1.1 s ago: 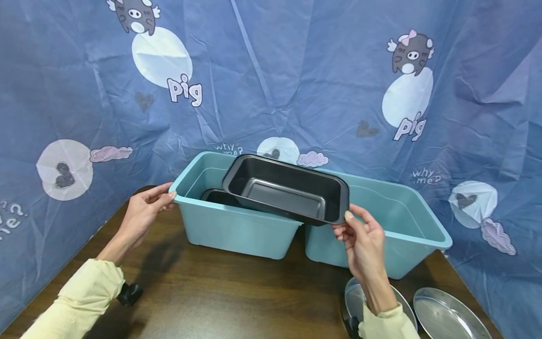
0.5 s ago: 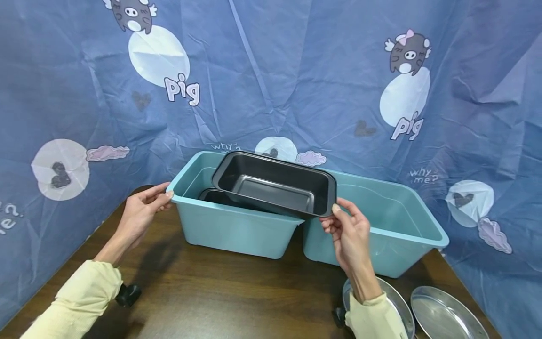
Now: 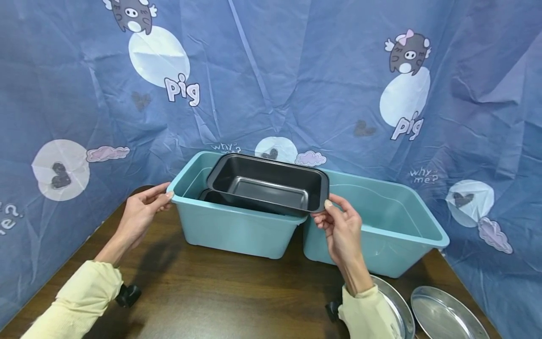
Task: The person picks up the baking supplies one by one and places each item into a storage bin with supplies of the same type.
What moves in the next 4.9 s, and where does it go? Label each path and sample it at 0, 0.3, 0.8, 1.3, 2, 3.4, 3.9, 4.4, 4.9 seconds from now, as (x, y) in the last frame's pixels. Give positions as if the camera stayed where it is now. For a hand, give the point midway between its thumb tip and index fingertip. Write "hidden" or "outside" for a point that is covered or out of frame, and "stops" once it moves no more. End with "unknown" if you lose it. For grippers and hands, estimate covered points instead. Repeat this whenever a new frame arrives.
black rectangular loaf pan: (268, 186) (265, 185) (260, 185) (260, 188) (242, 201) stops
left hand: (174, 187) (174, 188) (174, 188) (175, 187) (175, 188) (174, 187) (173, 188) (181, 215) (200, 231)
right hand: (320, 196) (316, 195) (310, 191) (304, 190) (302, 189) (316, 202) (323, 208) (333, 215) (360, 221)

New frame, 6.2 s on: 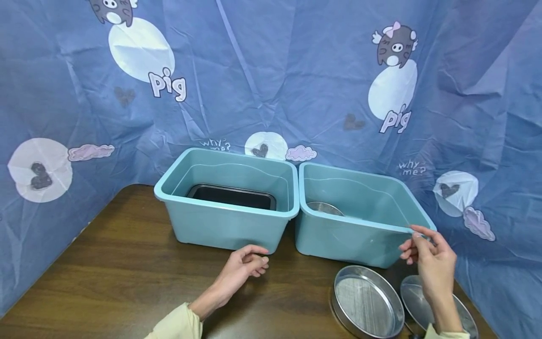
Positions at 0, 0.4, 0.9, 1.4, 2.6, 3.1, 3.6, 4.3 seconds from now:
left hand: (266, 250) (286, 256) (301, 260) (313, 267) (329, 279) (331, 279) stops
right hand: (403, 226) (420, 228) (427, 225) (422, 219) stops

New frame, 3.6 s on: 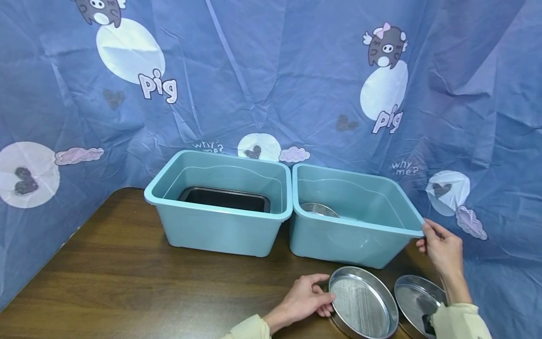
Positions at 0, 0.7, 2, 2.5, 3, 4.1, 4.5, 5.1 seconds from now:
round metal flour sieve: (362, 303) (362, 303) (368, 304) (368, 303) (370, 298) (375, 290) (377, 285) (382, 276)
left hand: (329, 280) (330, 281) (332, 280) (331, 276) (333, 273) (336, 264) (336, 260) (339, 251)

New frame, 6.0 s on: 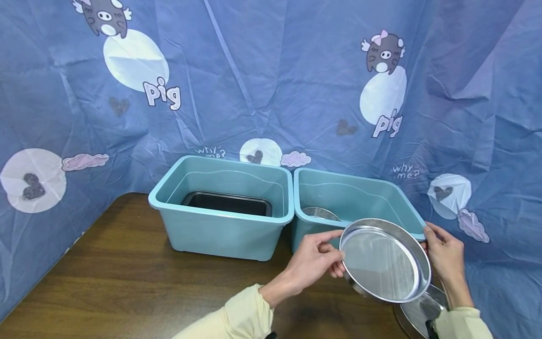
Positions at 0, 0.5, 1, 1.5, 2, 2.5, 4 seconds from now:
round metal flour sieve: (385, 261) (388, 251) (383, 238) (377, 229) (369, 219) (365, 210) (356, 199)
left hand: (341, 239) (342, 230) (340, 221) (335, 214) (330, 206) (327, 201) (322, 193)

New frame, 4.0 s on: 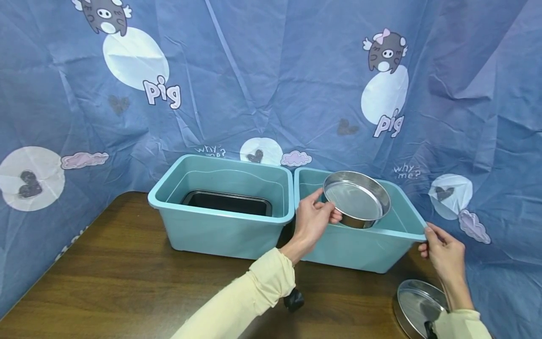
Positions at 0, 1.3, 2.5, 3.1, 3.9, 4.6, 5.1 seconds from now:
round metal flour sieve: (357, 199) hidden (322, 214) stops
left hand: (323, 193) (333, 198) (359, 246) (365, 266) (379, 289) (386, 296) (389, 298)

